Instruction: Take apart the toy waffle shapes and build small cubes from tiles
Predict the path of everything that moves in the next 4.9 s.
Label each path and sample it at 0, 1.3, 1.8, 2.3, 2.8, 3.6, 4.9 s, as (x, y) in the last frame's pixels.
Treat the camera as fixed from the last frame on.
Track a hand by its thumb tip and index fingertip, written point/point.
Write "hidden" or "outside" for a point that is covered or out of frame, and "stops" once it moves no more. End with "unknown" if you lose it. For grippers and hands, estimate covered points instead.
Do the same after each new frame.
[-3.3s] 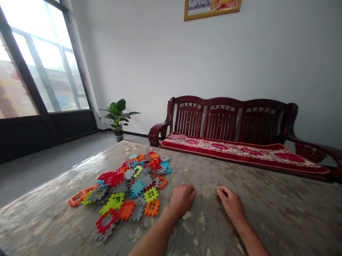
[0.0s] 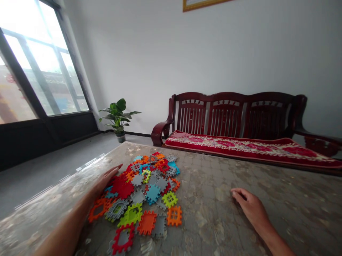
pile of colorful waffle tiles: hidden (150, 194) (158, 197) (167, 200) (183, 205) (207, 205) (215, 209)
right hand: (234, 192)/(231, 192) (234, 192)/(229, 192) (234, 192)/(230, 192) (234, 192)/(229, 191) (235, 191)/(229, 190) (240, 186)/(231, 182) (251, 187)/(240, 183)

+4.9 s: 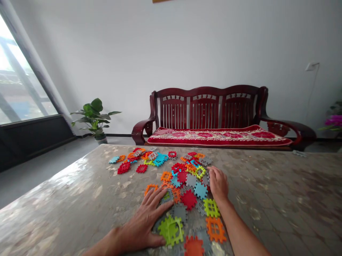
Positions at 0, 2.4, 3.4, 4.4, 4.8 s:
pile of colorful waffle tiles: (184, 193) (177, 182) (176, 183) (172, 183) (171, 183)
left hand: (165, 246)/(175, 203) (170, 154)/(168, 157) (178, 152)/(177, 157) (150, 157)/(151, 155) (127, 150)/(121, 151)

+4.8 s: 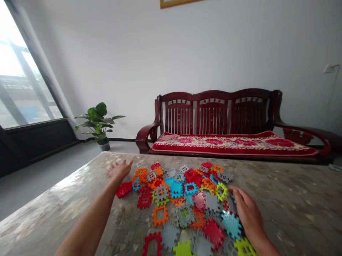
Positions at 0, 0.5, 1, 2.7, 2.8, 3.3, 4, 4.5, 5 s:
pile of colorful waffle tiles: (185, 204) (184, 205) (187, 207) (187, 219) (187, 219) (190, 218) (194, 224) stops
left hand: (132, 160)/(125, 161) (151, 167)/(147, 165) (163, 172)/(160, 173) (153, 185)/(148, 179) (154, 186)/(149, 178) (167, 183)/(165, 179) (168, 220)/(169, 205) (167, 245)/(175, 219) (183, 240)/(200, 223)
right hand: (235, 190)/(228, 189) (235, 190)/(228, 189) (235, 190)/(227, 188) (237, 191)/(230, 187) (237, 191)/(230, 187) (242, 191)/(237, 185) (242, 191)/(239, 184) (252, 202)/(251, 193) outside/(244, 229)

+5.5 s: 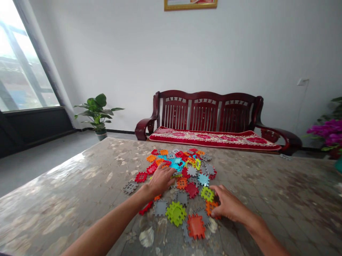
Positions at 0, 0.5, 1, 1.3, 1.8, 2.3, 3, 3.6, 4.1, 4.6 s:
pile of colorful waffle tiles: (179, 185) (181, 184) (176, 181) (175, 175) (175, 174) (174, 172) stops
left hand: (175, 178)/(176, 176) (164, 170)/(164, 158) (159, 231)/(169, 200) (161, 202)/(167, 183) (154, 190)/(157, 177) (163, 175)/(166, 167) (201, 179)/(195, 163) (204, 176)/(201, 159) (185, 160)/(186, 151) (174, 159)/(175, 152)
right hand: (214, 215)/(208, 189) (213, 232)/(202, 192) (186, 225)/(181, 194) (180, 204)/(178, 184) (170, 215)/(167, 191) (199, 170)/(199, 162) (205, 163)/(208, 163) (202, 162)/(203, 161) (187, 149)/(187, 149) (198, 155)/(198, 154)

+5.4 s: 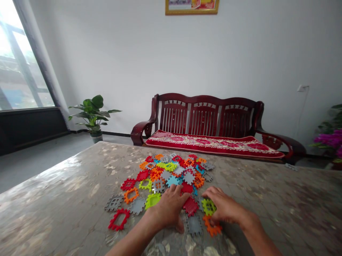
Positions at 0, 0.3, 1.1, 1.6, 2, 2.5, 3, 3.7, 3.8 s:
left hand: (184, 233)/(191, 197) (180, 226)/(186, 203) (184, 205)/(184, 196) (192, 223)/(190, 193) (197, 235)/(190, 193) (181, 201)/(191, 188) (160, 172)/(165, 164) (173, 208)/(168, 193) (173, 210)/(168, 193)
right hand: (213, 224)/(202, 198) (210, 213)/(206, 197) (195, 199)/(194, 183) (193, 206)/(192, 188) (193, 198)/(193, 189) (185, 187)/(187, 182) (173, 169)/(172, 165) (189, 204)/(192, 190) (189, 204)/(192, 189)

